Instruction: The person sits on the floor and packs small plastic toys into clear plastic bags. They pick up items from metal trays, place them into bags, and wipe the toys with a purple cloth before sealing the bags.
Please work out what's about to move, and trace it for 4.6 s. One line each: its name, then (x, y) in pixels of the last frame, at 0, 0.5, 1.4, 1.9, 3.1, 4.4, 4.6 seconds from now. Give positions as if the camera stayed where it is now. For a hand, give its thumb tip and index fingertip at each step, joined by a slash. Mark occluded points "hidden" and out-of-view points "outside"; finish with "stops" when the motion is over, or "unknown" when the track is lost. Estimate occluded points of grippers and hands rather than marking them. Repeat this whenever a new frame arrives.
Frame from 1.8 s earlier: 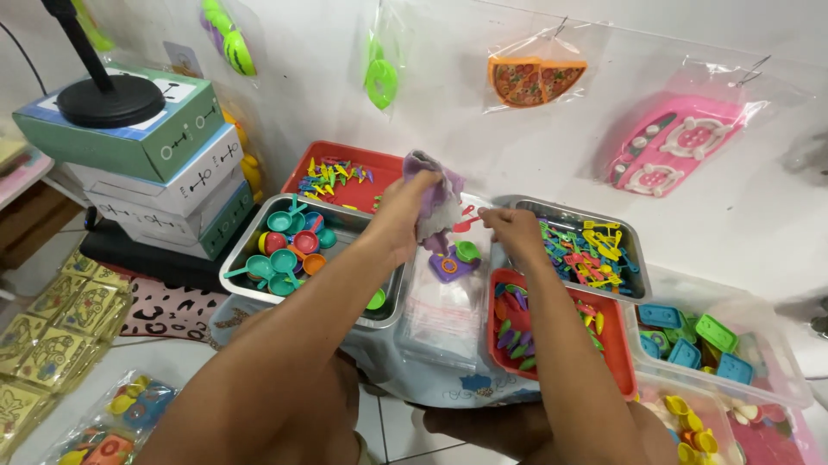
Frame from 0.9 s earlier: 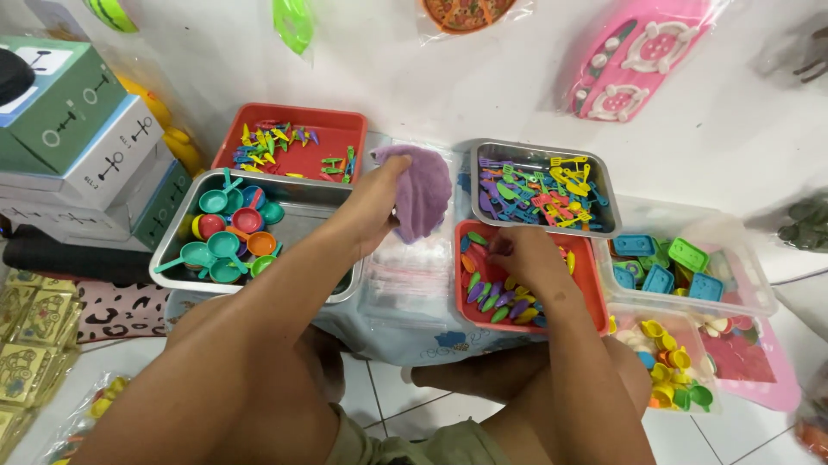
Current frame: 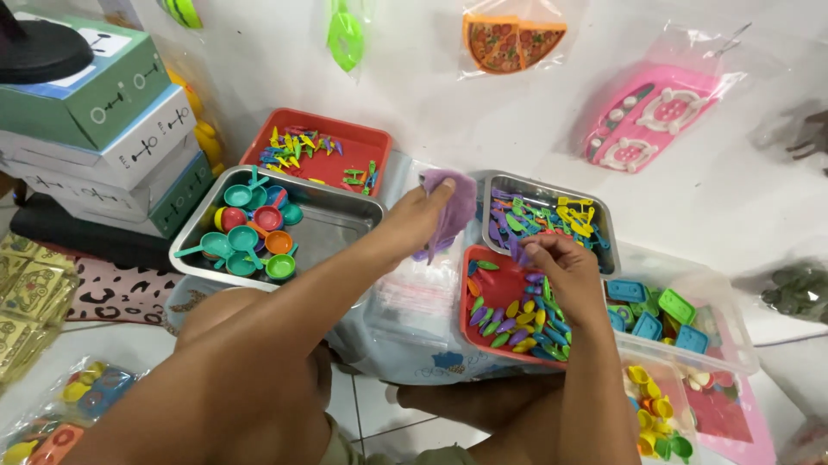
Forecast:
purple cloth: (449, 209) (483, 226) (481, 242) (484, 235) (486, 242) (407, 173) (433, 191)
small purple toy vegetables: (520, 252) hidden hidden hidden hidden (406, 219) (406, 219)
left hand: (457, 183)/(455, 205) (449, 193)/(495, 182) (482, 220)/(474, 223) (480, 209)/(490, 215) (490, 227)/(486, 228) (402, 179)/(392, 171) (424, 196)/(408, 182)
right hand: (526, 247)/(523, 239) (499, 216)/(500, 202) (508, 237)/(496, 211) (510, 233)/(508, 213) (493, 236)/(506, 233) (476, 167)/(451, 182) (425, 207)/(433, 188)

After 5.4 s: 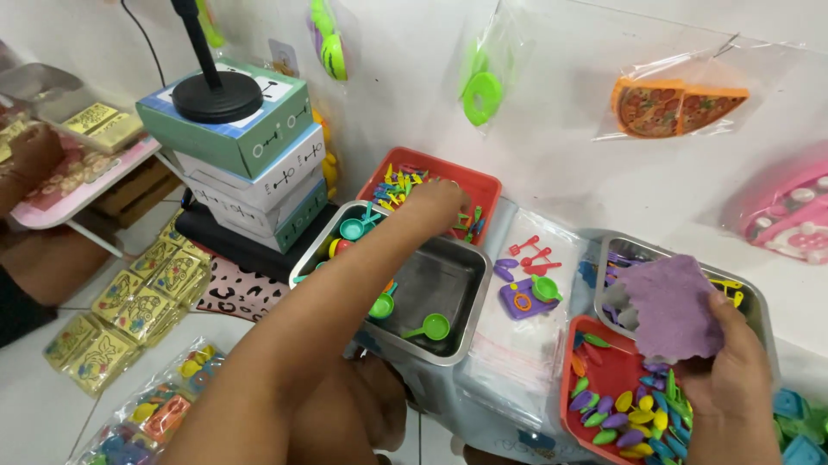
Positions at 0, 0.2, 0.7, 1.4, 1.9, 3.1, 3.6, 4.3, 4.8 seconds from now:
purple cloth: (666, 307) (648, 306) (634, 308) (620, 301) (620, 319) (605, 313) (622, 313) (623, 294) (656, 295)
small green toy knife: hidden hidden (475, 213) (587, 297) (585, 307) (629, 286) (635, 275) (606, 260) (585, 250)
left hand: (447, 212)/(467, 213) (455, 217)/(460, 211) (477, 216)/(464, 211) (611, 308)/(616, 291) (623, 311)/(621, 291) (631, 296)/(632, 283) (634, 298)/(628, 296) (617, 298)/(640, 266) (572, 248)/(577, 235)
right hand: (716, 294)/(711, 295) (694, 295)/(692, 292) (675, 304)/(671, 299) (614, 317)/(630, 284) (632, 317)/(623, 305) (612, 306)/(627, 286) (643, 311)/(655, 293) (640, 292)/(631, 285) (695, 288)/(666, 288)

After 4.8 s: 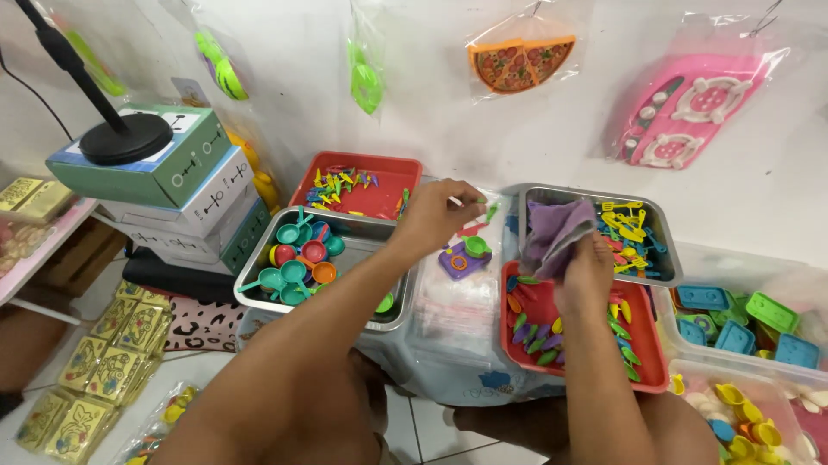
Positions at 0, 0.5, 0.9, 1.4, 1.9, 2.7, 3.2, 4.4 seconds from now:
purple cloth: (556, 235) (596, 245) (583, 239) (519, 253) (518, 280) (550, 256) (547, 269) (562, 241)
green toy frying pan: (384, 302) (384, 302) (389, 305) (437, 283) (508, 251) (523, 249) (517, 249) hidden
small green toy knife: (490, 212) (452, 234) stops
left hand: (481, 214)/(483, 201) (428, 225)/(431, 229) (377, 313)/(380, 295) (504, 246)/(509, 225) (497, 256)/(502, 256) (502, 253)/(511, 258) (500, 259)/(506, 265) (494, 228)/(507, 216)
right hand: (584, 222)/(562, 227) (630, 220)/(613, 205) (615, 232)/(601, 216) (519, 258)/(524, 229) (505, 270)/(515, 257) (558, 240)/(534, 252) (551, 240)/(528, 251) (634, 246)/(552, 228)

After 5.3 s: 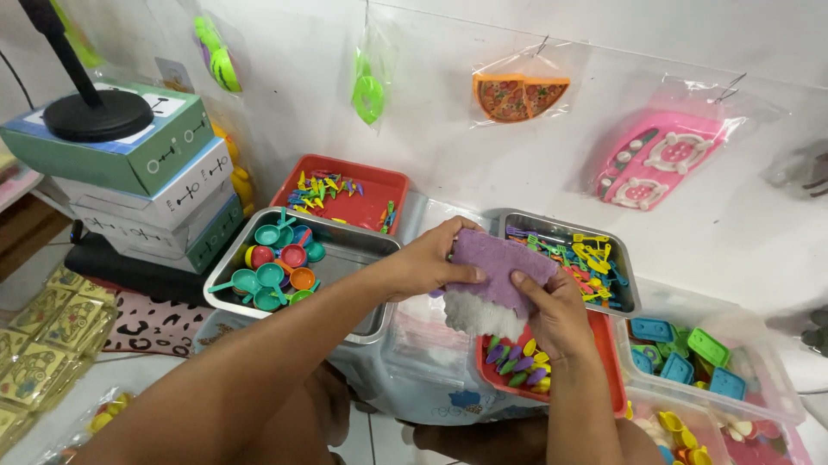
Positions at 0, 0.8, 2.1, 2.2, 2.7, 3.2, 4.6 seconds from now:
purple cloth: (494, 278) (555, 239) (499, 225) stops
clear plastic bag: hidden hidden (438, 321) (438, 318) (448, 308) (453, 261) (512, 245)
left hand: (484, 279)/(483, 239) (439, 252)/(436, 240) (412, 303)/(450, 278) (419, 303)/(452, 272) (442, 295)/(442, 297) (457, 245)/(458, 235) (509, 243)/(511, 230)
right hand: (510, 274)/(516, 261) (570, 226)/(575, 212) (451, 311)/(451, 306) (451, 311)/(449, 306) (455, 296)/(454, 290) (441, 289)/(443, 282) (506, 276)/(508, 263)

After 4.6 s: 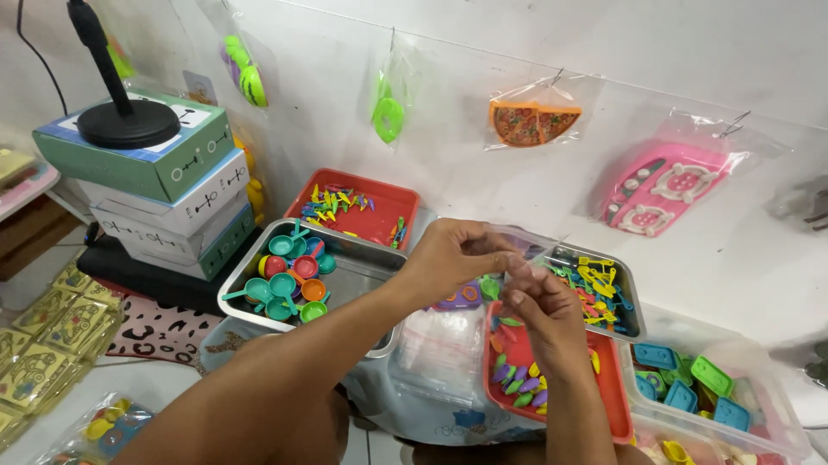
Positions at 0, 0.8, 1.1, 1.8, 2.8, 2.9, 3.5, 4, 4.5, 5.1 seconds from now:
purple toy stove: (459, 297) (459, 297) (459, 297) (459, 297) (459, 297) (454, 280) (594, 258) (569, 213) (533, 194) (537, 217)
clear plastic bag: (520, 265) (510, 249) (533, 231) (536, 260) (421, 243) (418, 237) (494, 247) (511, 259) (484, 252) (499, 250)
left hand: (518, 263)/(520, 251) (517, 253)/(511, 250) (533, 279)/(538, 222) (517, 267)/(515, 248) (424, 215)/(426, 211) (421, 210)/(423, 210) (469, 249)/(475, 241) (493, 273)/(497, 261) (478, 269)/(477, 259) (484, 266)/(488, 255)
right hand: (512, 295)/(514, 283) (466, 302)/(504, 266) (486, 290)/(518, 254) (503, 295)/(503, 275) (445, 313)/(440, 250) (448, 301)/(442, 258) (599, 268)/(623, 256) (570, 225)/(612, 191) (544, 202)/(577, 174) (547, 220)/(570, 205)

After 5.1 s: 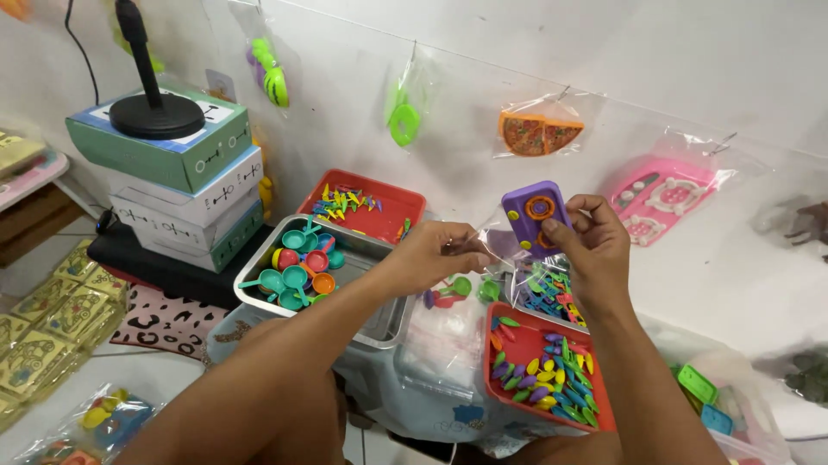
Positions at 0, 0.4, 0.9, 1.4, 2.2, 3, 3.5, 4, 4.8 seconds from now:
purple toy stove: (537, 218) (532, 225) (517, 245) (506, 254) (495, 257) (476, 277) (460, 291) (464, 291) (471, 301)
clear plastic bag: (502, 245) (500, 263) (498, 263) (498, 255) (493, 254) (486, 256) (488, 253) (486, 256) (498, 244)
left hand: (487, 261)/(491, 251) (493, 262)/(497, 256) (500, 273)/(501, 269) (496, 261)/(500, 253) (485, 244)/(493, 229) (481, 241)/(485, 233) (477, 236)/(483, 230) (486, 239)/(492, 233) (479, 215)/(483, 206)
right hand: (546, 222)/(568, 209) (542, 230)/(559, 207) (534, 241)/(540, 225) (518, 243)/(511, 228) (514, 258)/(515, 237) (485, 292)/(486, 267) (477, 297)/(475, 270) (481, 306)/(479, 281) (480, 298)/(477, 288)

